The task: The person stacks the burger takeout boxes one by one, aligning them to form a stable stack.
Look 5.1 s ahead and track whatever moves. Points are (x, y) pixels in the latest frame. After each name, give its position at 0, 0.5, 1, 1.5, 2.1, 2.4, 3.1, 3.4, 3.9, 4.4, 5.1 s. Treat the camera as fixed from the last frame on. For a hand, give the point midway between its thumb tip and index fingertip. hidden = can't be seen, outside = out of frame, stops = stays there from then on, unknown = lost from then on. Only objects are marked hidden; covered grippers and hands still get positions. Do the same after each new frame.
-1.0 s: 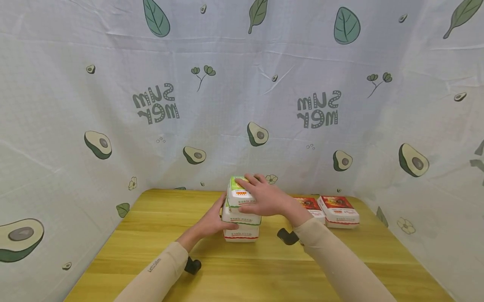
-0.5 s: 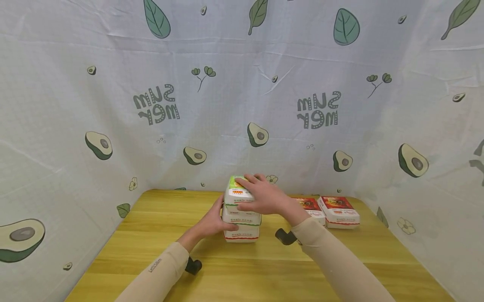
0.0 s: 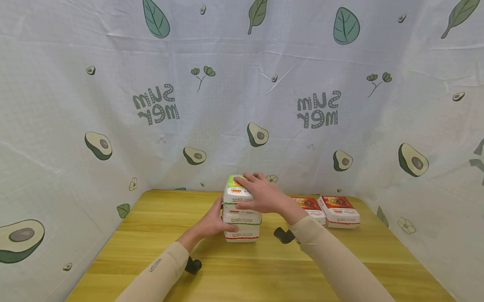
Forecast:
right hand: (244, 193) (244, 192) (245, 192) (245, 192) (245, 194) (249, 200) (250, 201) (251, 200) (251, 201) (245, 194) (246, 194)

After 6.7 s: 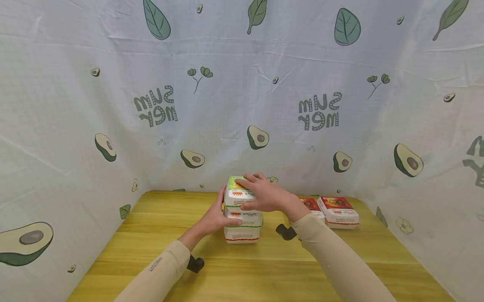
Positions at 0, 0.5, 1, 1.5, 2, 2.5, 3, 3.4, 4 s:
left hand: (242, 202) (243, 203) (244, 205) (244, 196) (247, 192) stops

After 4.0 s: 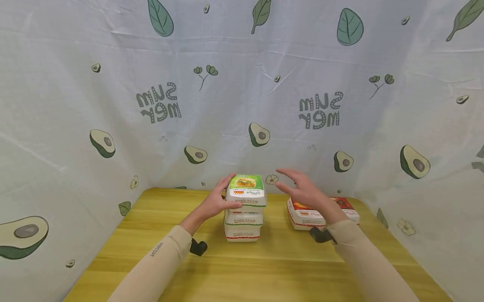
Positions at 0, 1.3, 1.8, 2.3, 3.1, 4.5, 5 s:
red-topped burger box: (306, 214) (306, 214) (306, 213) (306, 213) (305, 214) (302, 209) (297, 202)
right hand: (285, 179) (303, 206) (306, 212) (308, 215) (307, 217) (305, 210) (301, 204)

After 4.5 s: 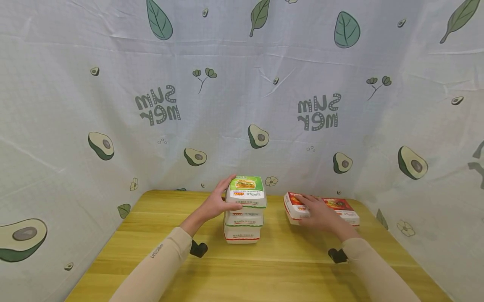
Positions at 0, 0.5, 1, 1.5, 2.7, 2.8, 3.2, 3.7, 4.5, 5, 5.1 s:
red-topped burger box: (302, 209) (297, 202) (292, 194) (291, 187) (280, 179) (278, 179) (272, 178) (266, 177) (258, 174) stops
right hand: (305, 210) (301, 205) (297, 198) (298, 191) (288, 182) (287, 181) (281, 180) (274, 180) (266, 179) (262, 179) (260, 179)

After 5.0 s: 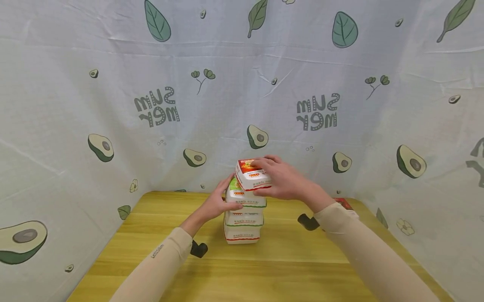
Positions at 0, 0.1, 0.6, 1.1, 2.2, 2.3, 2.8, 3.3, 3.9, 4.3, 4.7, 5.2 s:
left hand: (246, 189) (246, 189) (247, 189) (245, 188) (245, 189) (246, 189) (246, 189) (245, 186) (240, 175) (243, 171) stops
right hand: (261, 180) (260, 180) (257, 175) (257, 174) (254, 175) (253, 175) (252, 175) (252, 175) (252, 174) (252, 175) (252, 175) (256, 172)

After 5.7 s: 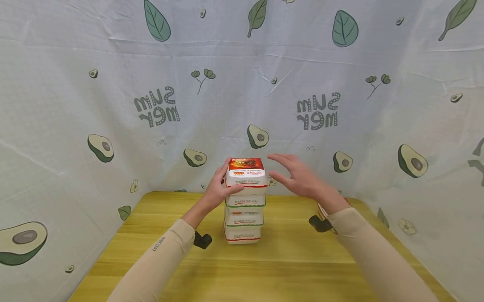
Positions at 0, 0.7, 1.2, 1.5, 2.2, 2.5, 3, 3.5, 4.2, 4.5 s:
right hand: (278, 167) (313, 176) (327, 187) (332, 195) (342, 204) (342, 208) (343, 212) (345, 216) stops

